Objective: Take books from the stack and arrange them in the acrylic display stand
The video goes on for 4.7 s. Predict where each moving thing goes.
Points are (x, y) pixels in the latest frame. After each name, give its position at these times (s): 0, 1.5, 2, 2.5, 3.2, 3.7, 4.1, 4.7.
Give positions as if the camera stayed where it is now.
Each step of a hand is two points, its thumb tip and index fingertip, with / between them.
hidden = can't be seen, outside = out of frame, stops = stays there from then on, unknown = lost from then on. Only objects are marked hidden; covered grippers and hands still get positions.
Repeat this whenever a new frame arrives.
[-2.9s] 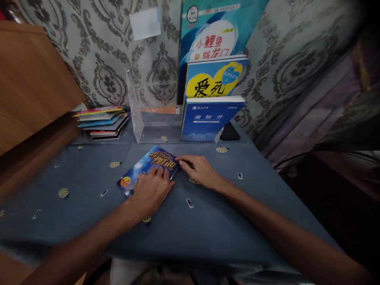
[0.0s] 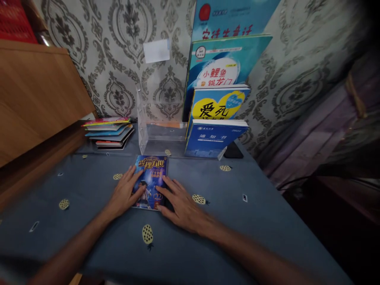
dark blue book with gold title: (149, 181) (159, 170) (158, 167) (159, 172) (179, 163) (193, 164) (221, 121) (213, 137)
left hand: (143, 186)/(143, 172) (144, 169)/(144, 162) (149, 173)/(150, 167) (154, 177)/(152, 169) (163, 135)/(162, 149) (180, 170)/(179, 161) (200, 125)/(199, 125) (198, 139)/(195, 133)
right hand: (157, 208)/(154, 187) (181, 181)/(176, 175) (178, 180)/(175, 174) (182, 179)/(174, 168) (204, 122)/(202, 144) (210, 175)/(206, 171) (239, 126)/(236, 125) (226, 139)/(227, 139)

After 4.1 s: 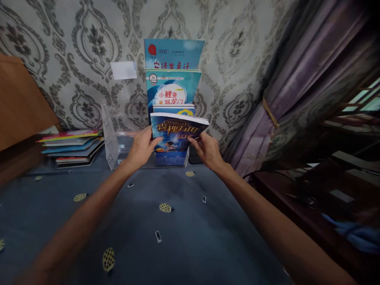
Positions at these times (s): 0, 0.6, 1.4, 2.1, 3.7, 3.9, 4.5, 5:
dark blue book with gold title: (175, 134) (174, 147) stops
left hand: (160, 137)/(159, 137) (162, 149)/(159, 144) (158, 148)/(157, 143) (157, 148)/(157, 145) (111, 134)/(116, 134) (80, 129)/(77, 127) (99, 142)/(89, 136) (89, 141)/(84, 138)
right hand: (189, 137)/(189, 137) (184, 148)/(186, 148) (186, 149)/(184, 146) (186, 151)/(183, 148) (136, 191)/(137, 198) (128, 203)/(126, 209) stops

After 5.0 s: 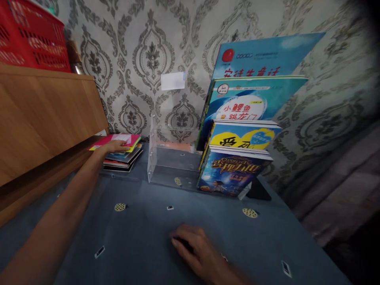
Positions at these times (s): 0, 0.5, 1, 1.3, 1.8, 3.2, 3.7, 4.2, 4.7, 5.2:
pink picture puzzle book: (116, 142) (114, 142) (113, 156) (113, 207) (122, 217) (166, 237) (166, 240) (166, 243) (170, 245) (170, 249)
left hand: (130, 148)/(126, 144) (126, 144)/(124, 145) (104, 174)/(112, 166) (77, 240)/(98, 226) (107, 230)/(112, 204) (95, 204)/(96, 196) (119, 190)/(120, 182) (128, 197)/(133, 189) (150, 211)/(154, 200) (149, 213)/(155, 202)
right hand: (173, 239)/(168, 246) (172, 239)/(168, 245) (171, 240)/(167, 244) (171, 240)/(166, 243) (172, 238)/(167, 238) (181, 216)/(177, 206) (181, 218)/(177, 207) (184, 222)/(182, 211) (186, 220)/(182, 208) (190, 226)/(184, 211)

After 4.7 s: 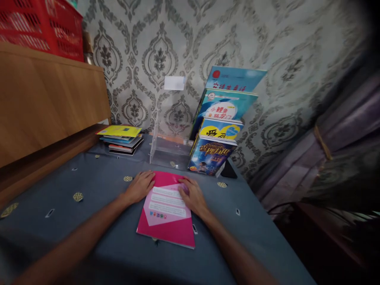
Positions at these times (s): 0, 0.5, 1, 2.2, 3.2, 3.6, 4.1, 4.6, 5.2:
left hand: (154, 181)/(156, 175) (153, 183)/(157, 176) (151, 182)/(157, 175) (178, 187)/(188, 180) (170, 183)/(172, 176) (168, 182)/(171, 175) (183, 195)/(190, 189) (182, 204)/(191, 203) (185, 247)/(200, 243)
right hand: (180, 187)/(177, 181) (183, 191)/(179, 182) (185, 187)/(180, 179) (190, 184)/(184, 174) (187, 185)/(184, 177) (191, 184)/(183, 176) (190, 183)/(183, 176) (186, 185)/(183, 176) (185, 185)/(182, 176)

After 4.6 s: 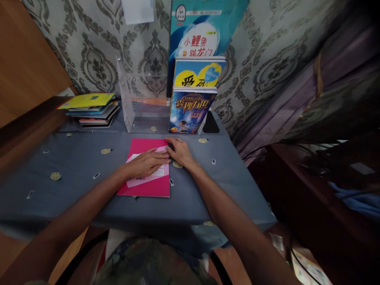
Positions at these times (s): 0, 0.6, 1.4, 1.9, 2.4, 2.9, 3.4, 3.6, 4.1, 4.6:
pink picture puzzle book: (147, 165) (147, 166) (147, 158) stops
left hand: (161, 165)/(171, 162) (161, 198)/(175, 192) (156, 183)/(174, 181) (158, 181)/(174, 179) (159, 182)/(173, 180) (132, 187)/(148, 183) (118, 188)/(132, 181) (118, 188)/(131, 180) (119, 188)/(132, 180) (133, 170)/(138, 162)
right hand: (167, 147)/(164, 139) (166, 148)/(163, 139) (165, 150)/(161, 143) (167, 155)/(159, 150) (173, 175)/(164, 168) (171, 178)/(164, 169) (142, 192)/(137, 180) (120, 202)/(123, 179) (159, 199)/(155, 179) (160, 198)/(154, 181)

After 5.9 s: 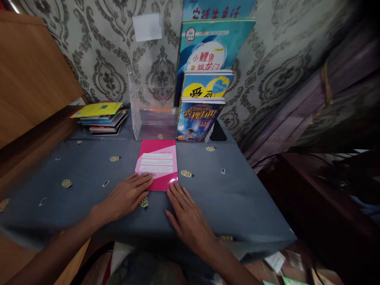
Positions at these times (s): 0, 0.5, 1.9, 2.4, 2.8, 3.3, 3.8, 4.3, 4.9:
pink picture puzzle book: (156, 164) (156, 163) (157, 180) (155, 215) (154, 218) (144, 209) (157, 151) (161, 169) (162, 172)
left hand: (147, 191)/(157, 180) (165, 172)/(170, 158) (155, 166)/(155, 155) (154, 193)/(155, 175) (154, 195)/(154, 177) (136, 175)/(148, 183) (126, 153)/(138, 155) (142, 159)/(142, 161) (150, 153)/(152, 146)
right hand: (171, 209)/(163, 190) (170, 208)/(164, 190) (165, 165)/(167, 154) (167, 213)/(161, 192) (187, 249)/(168, 221) (174, 217)/(166, 209) (182, 155)/(177, 160) (178, 154)/(182, 164) (181, 161)/(180, 161)

